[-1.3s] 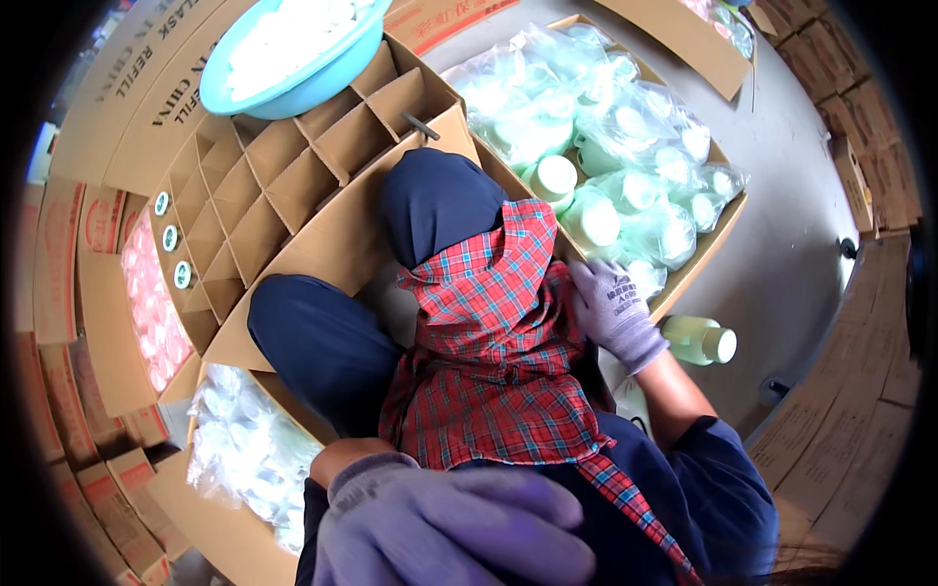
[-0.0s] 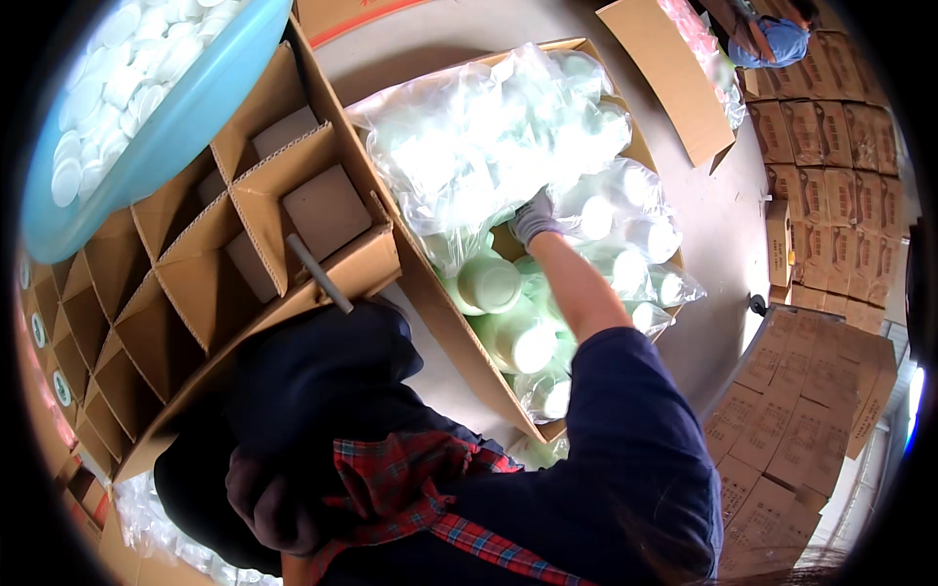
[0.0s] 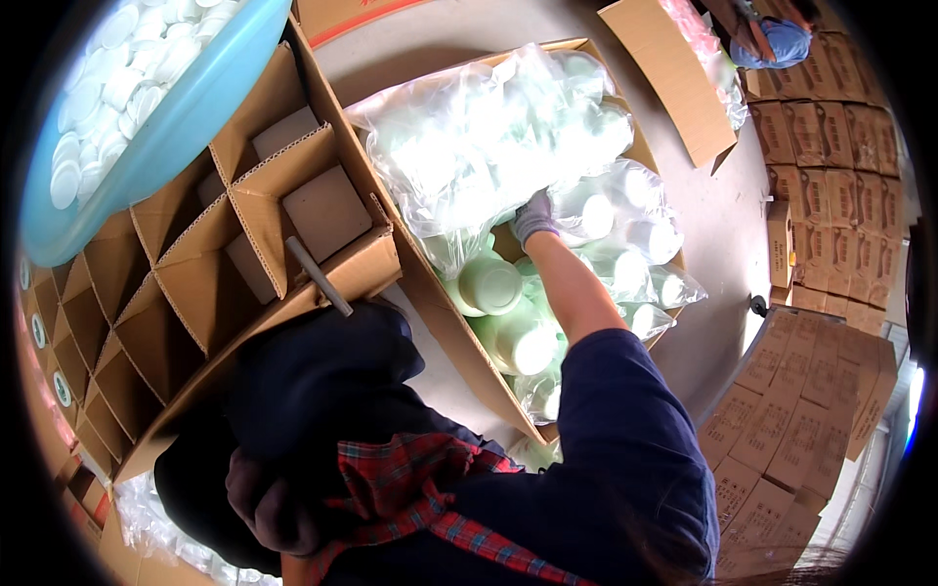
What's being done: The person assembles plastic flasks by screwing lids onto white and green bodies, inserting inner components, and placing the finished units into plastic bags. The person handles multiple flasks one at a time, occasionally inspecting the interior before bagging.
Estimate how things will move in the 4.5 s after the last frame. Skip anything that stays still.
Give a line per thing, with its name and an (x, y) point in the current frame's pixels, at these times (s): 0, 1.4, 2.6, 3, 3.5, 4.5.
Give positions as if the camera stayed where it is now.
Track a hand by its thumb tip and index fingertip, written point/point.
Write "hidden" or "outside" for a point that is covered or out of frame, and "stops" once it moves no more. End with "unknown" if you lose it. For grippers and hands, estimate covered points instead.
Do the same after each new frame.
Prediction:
green plastic flask body: hidden (499, 260) (280, 577) (270, 553) (245, 554) (245, 554)
green base lid with black plug: hidden hidden (210, 557) (216, 530) (100, 434) (91, 401)
left hand: (294, 496)/(281, 482) (298, 479)/(276, 464) (230, 583)/(187, 565) (146, 571)/(117, 511) (109, 473)/(80, 414) (98, 440)/(77, 392)
right hand: (518, 221)/(522, 209) (483, 215)/(487, 217) (265, 574)/(203, 519) (286, 497)/(258, 392) (131, 432)/(88, 407) (93, 393)/(84, 340)

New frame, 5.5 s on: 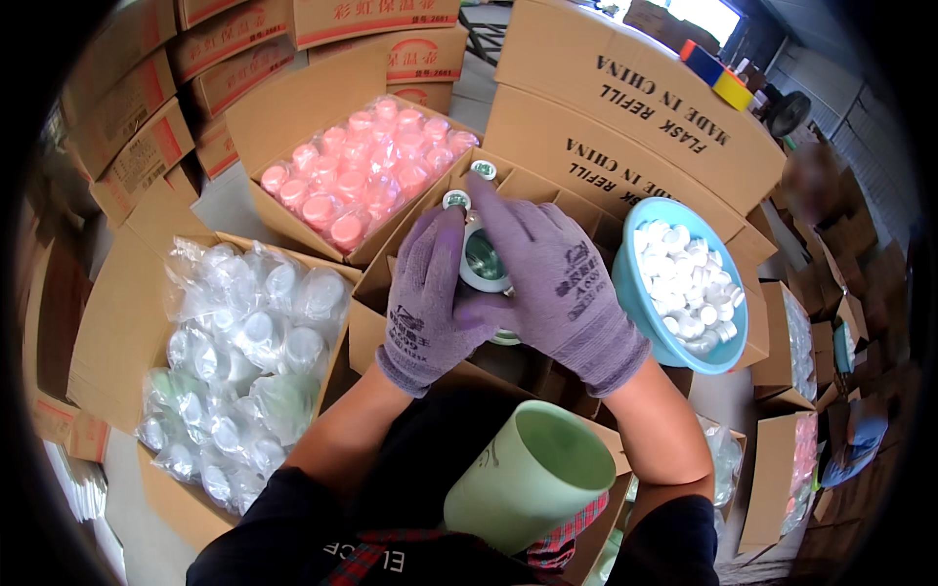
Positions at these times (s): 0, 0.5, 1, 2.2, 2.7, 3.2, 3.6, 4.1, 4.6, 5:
green plastic flask body: (528, 479) (528, 479) (538, 543) (615, 580) (629, 574) (632, 525) (595, 511) (612, 495) (588, 509) (597, 504)
green cup cap: hidden hidden (420, 547) (477, 525) stops
silver glass flask liner: (482, 258) (660, 342) (629, 525) outside (629, 578) (633, 516) (606, 499) (613, 476) hidden hidden
white screw stopper: hidden hidden hidden hidden hidden hidden hidden (662, 430) (564, 514) (568, 510)
left hand: (500, 297)/(438, 207) (547, 395)/(562, 310) (444, 570)/(461, 489) outside/(653, 560) outside/(687, 551) (626, 568)/(675, 489) (653, 282)/(656, 260) (674, 413)/(680, 408) (592, 491)/(622, 489) (556, 524)/(582, 454)
right hand: (485, 312)/(493, 183) (706, 376)/(672, 335) (613, 551)/(632, 488) (645, 571)/(630, 539) (649, 562)/(625, 524) (647, 553)/(624, 516) (609, 543)/(607, 516) (623, 535)/(624, 519) (582, 538)/(602, 540) (625, 540)/(629, 519)

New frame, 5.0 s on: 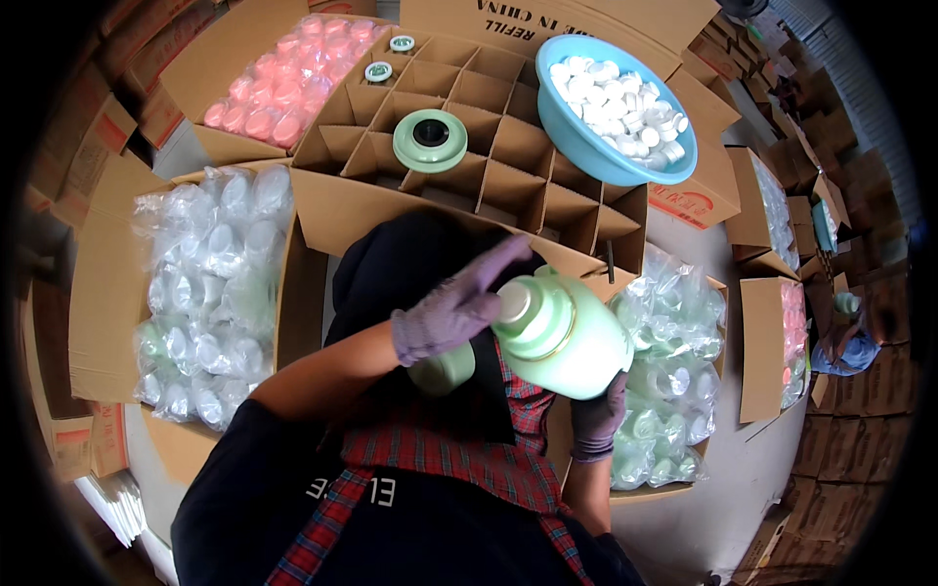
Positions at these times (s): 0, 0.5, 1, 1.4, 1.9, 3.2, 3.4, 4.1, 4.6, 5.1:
green plastic flask body: (569, 337) (586, 357) (565, 346) (530, 330) (466, 303) (466, 303) (466, 303) (466, 303) (447, 338) (485, 395)
green base lid with black plug: (429, 139) (429, 139) (429, 139) (429, 139) (444, 138) (485, 248) (482, 246) (483, 252) (469, 326) (531, 409)
green cup cap: (443, 368) (445, 316) (450, 347) (457, 384) hidden hidden hidden hidden hidden hidden
left hand: (497, 314)/(518, 244) (413, 283)/(455, 270) (440, 386)/(476, 325) (431, 397)/(457, 386) (449, 141)/(419, 125) (432, 220)/(439, 201) (421, 235)/(443, 223) (425, 221)/(453, 208) (443, 232)/(475, 226) (462, 405)/(460, 342)
right hand: (607, 377)/(609, 357) (605, 425)/(622, 396) (627, 366)/(624, 343) (582, 337)/(581, 301) (504, 257)/(534, 191) (570, 435)/(504, 350) (541, 388)/(513, 284) (498, 380)/(497, 277) (506, 337)/(476, 313) (537, 408)/(551, 405)

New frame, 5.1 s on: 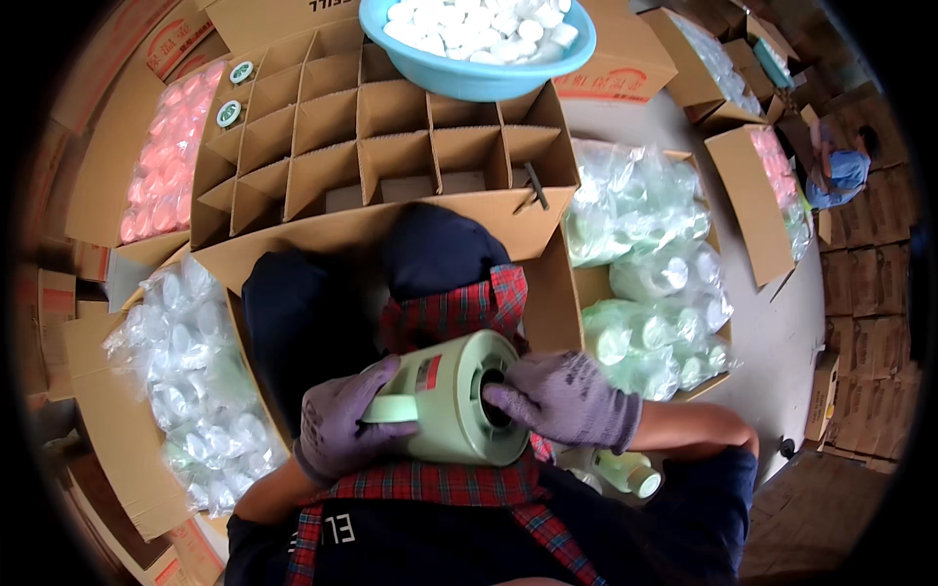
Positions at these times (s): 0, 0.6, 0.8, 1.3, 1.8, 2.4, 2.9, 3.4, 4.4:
green plastic flask body: (440, 398) (422, 398) (423, 391) (416, 403) (441, 418) (424, 379) (359, 337) (405, 368) (375, 371)
green base lid with black plug: (492, 397) (478, 386) (479, 379) (467, 394) (490, 404) (467, 365) (314, 287) hidden hidden
green cup cap: hidden hidden hidden hidden hidden hidden (363, 450) (384, 288) (357, 291)
metal pronged tightening tool: (535, 186) (535, 186) (535, 186) (499, 389) (505, 401) (750, 269) hidden hidden hidden
clear plastic bag: hidden hidden hidden hidden hidden hidden hidden (174, 473) (181, 409)
left hand: (416, 423)/(390, 358) (405, 417)/(382, 363) (394, 402)/(385, 350) (396, 341)/(430, 331) (424, 430)/(402, 374) (388, 406)/(359, 362) (333, 368)/(321, 344) (405, 386)/(367, 374) (187, 409)/(177, 420)
right hand: (497, 395)/(514, 382) (471, 399)/(475, 364) (503, 191)/(526, 190) (534, 389)/(516, 366) (502, 417)/(514, 391) (751, 269)/(750, 246) (533, 185)/(544, 152) (435, 256)/(430, 209) (547, 230)/(546, 201)

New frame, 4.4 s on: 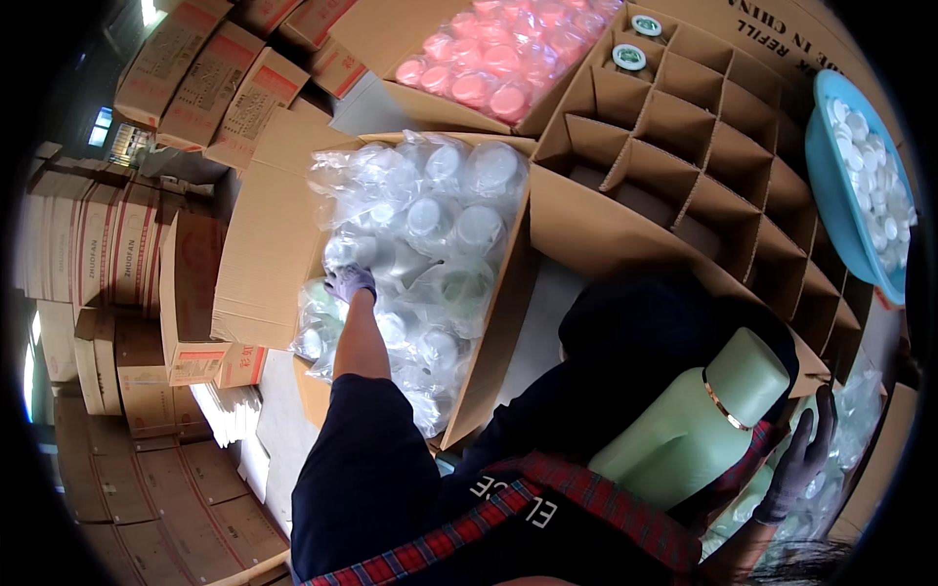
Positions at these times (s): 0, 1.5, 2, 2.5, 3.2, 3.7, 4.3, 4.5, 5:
green plastic flask body: (674, 437) (674, 437) (674, 437) (659, 438) (388, 273) (419, 276) stops
green cup cap: (746, 375) (746, 375) (746, 375) (734, 375) (361, 250) (413, 268) stops
clear plastic bag: (359, 258) (796, 287) (748, 419) (676, 463) (379, 267) (414, 274) stops
grey cup cap: hidden hidden hidden hidden hidden (371, 258) (369, 256) (368, 260) (333, 244)
left hand: (368, 265)/(347, 264) (643, 321)/(651, 296) (588, 450)/(585, 440) (623, 411)/(616, 377) (410, 311)/(398, 305) (456, 302)/(450, 298) (382, 283)/(379, 283) (402, 285)/(395, 281) (365, 266)/(363, 271)
right hand: (812, 418)/(825, 393) (775, 338)/(788, 301) (697, 471)/(717, 462) (644, 527)/(655, 502) (682, 490)/(684, 462) (692, 462)/(685, 435) (695, 463)/(689, 442) (686, 468)/(685, 440) (682, 475)/(687, 445)

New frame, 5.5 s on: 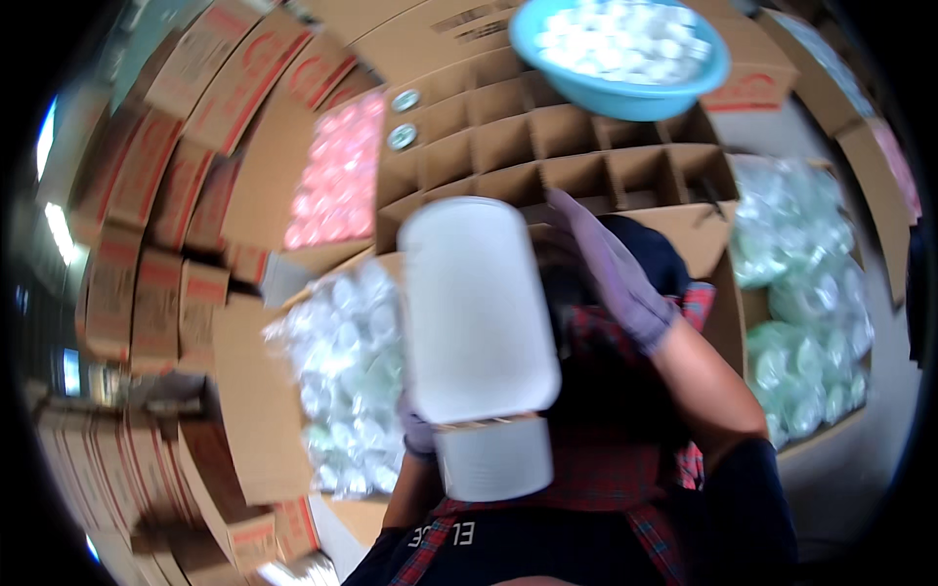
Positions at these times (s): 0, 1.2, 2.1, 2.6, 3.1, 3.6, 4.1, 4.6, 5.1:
silver glass flask liner: (402, 136) (402, 136) (402, 136) (402, 136) (405, 145) (392, 131) (552, 104) (681, 226) (689, 332)
white plastic flask body: (476, 315) (556, 368) (568, 347) (568, 347) (568, 347) (568, 347) (568, 347) (605, 352) (666, 387)
grey base lid with black plug: (460, 209) (558, 227) (506, 151) (491, 162) (474, 179) stops
left hand: (442, 379)/(437, 365) (496, 255)/(493, 204) (496, 181)/(477, 162) (469, 177)/(462, 166) (487, 217)/(473, 179) (445, 148)/(344, 127) (494, 155)/(481, 115) (589, 377)/(564, 237) (611, 449)/(599, 340)
right hand: (564, 253)/(555, 218) (618, 266)/(596, 194) (528, 180)/(532, 134) (517, 142)/(544, 154) (405, 148)/(395, 140) (408, 143)/(368, 89) (620, 97)/(593, 83) (704, 222)/(666, 158) (723, 378)/(711, 356)

